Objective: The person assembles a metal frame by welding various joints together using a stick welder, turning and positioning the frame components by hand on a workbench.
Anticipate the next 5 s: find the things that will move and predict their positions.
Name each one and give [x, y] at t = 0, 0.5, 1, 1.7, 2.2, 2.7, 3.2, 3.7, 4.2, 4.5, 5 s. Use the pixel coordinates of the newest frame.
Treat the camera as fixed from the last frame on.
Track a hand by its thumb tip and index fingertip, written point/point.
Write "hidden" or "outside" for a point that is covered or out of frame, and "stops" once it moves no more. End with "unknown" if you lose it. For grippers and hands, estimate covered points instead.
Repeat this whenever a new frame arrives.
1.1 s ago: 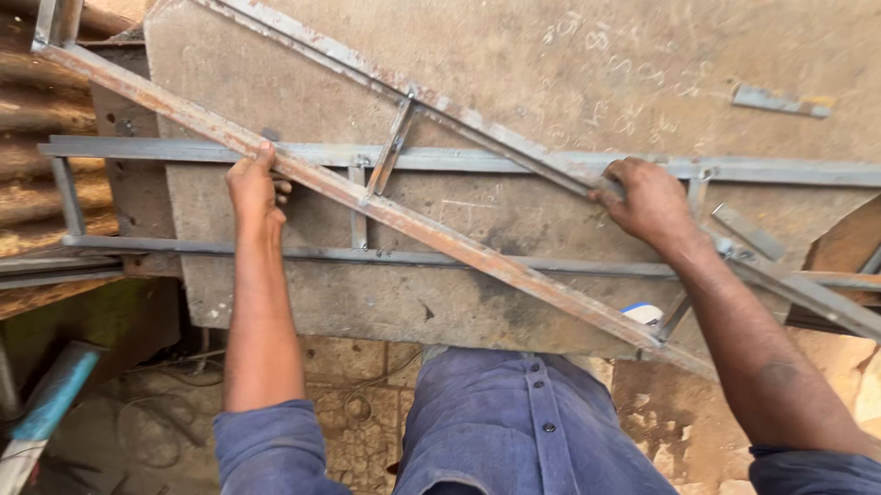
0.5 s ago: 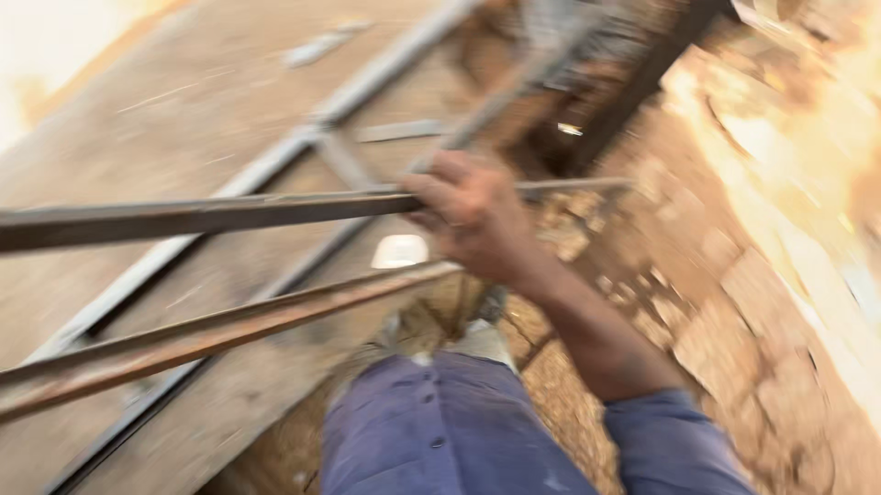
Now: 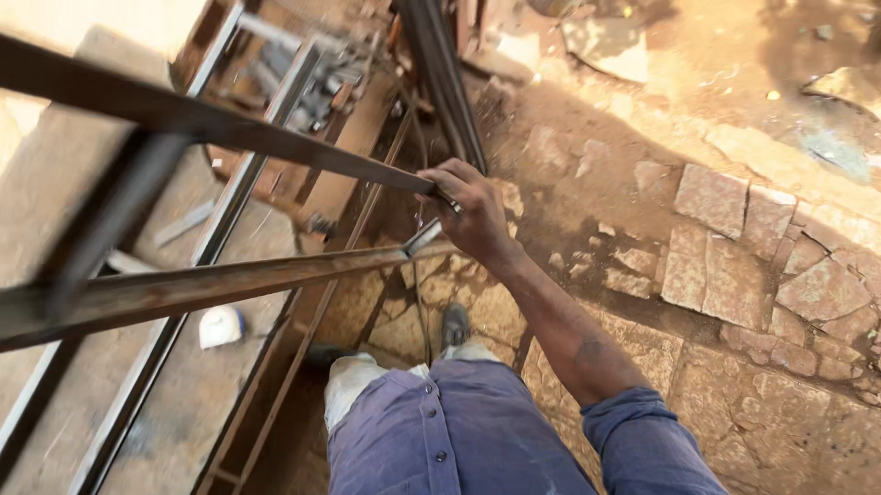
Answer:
rusty ladder-shaped metal frame: [207, 213] [471, 95] [521, 27] outside outside outside outside hidden hidden hidden hidden
left hand: [60, 207]/[74, 217] [284, 54]/[281, 78] outside outside [532, 12]/outside [522, 277]/[501, 276] [520, 371]/[503, 372] [490, 421]/[481, 425] [500, 453]/[504, 450] outside outside
right hand: [423, 197]/[422, 182] [567, 131]/[577, 129] [576, 65]/[585, 58] outside outside [613, 127]/[604, 122] [521, 225]/[506, 216] [372, 296]/[350, 300] outside [353, 489]/outside [307, 462]/[304, 450]

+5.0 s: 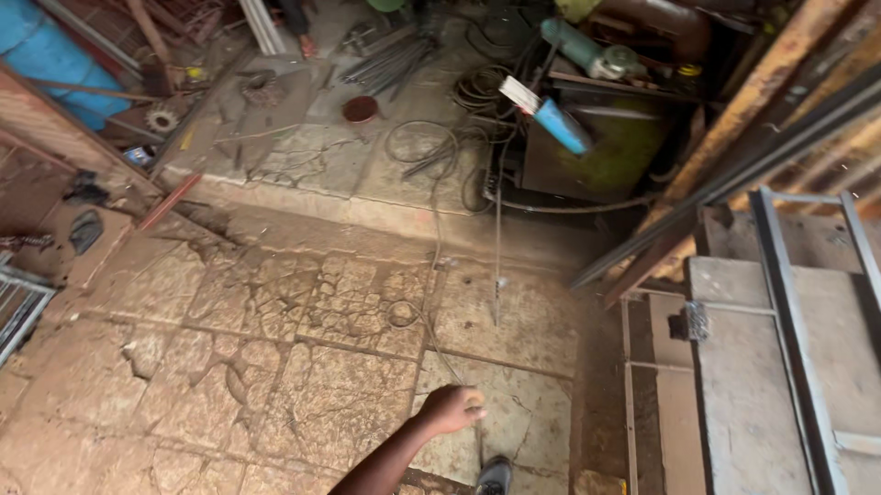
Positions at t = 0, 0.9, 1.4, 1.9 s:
left hand: [485, 415]/[479, 404] [429, 400]/[415, 397] [443, 313]/[438, 306] [409, 207]/[400, 214]
right hand: [591, 450]/[594, 446] [464, 488]/[458, 466] [417, 482]/[415, 481] [498, 425]/[447, 419]

